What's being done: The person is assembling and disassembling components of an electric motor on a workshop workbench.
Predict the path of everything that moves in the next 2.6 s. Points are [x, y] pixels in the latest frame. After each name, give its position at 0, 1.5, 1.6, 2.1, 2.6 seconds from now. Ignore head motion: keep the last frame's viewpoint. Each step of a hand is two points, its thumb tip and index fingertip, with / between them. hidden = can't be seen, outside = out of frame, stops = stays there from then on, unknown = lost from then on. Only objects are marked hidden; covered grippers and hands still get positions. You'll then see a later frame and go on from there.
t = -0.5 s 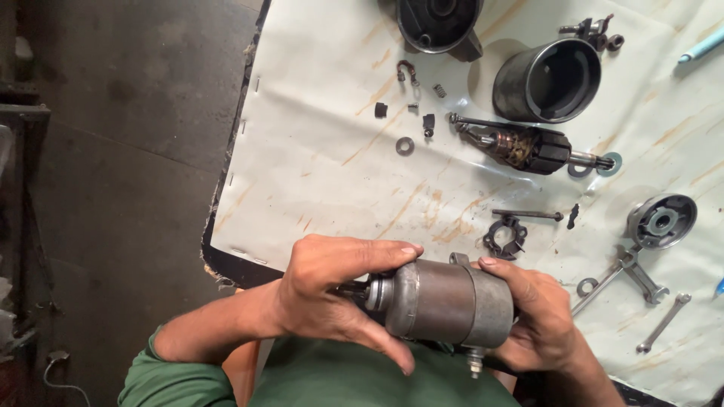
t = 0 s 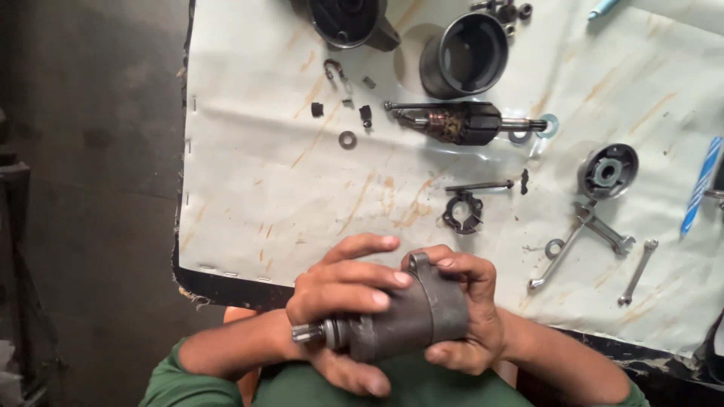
assembled cylindrical starter motor: [398, 315] [397, 299] [381, 303] [385, 276] [396, 262]
left hand: [379, 404]/[385, 304] [410, 342]/[389, 252] [397, 327]/[371, 249] [417, 272]/[411, 223] [423, 285]/[416, 224]
right hand: [434, 357]/[441, 270] [448, 288]/[388, 240] [440, 302]/[389, 248] [444, 300]/[457, 280] [466, 246]/[447, 237]

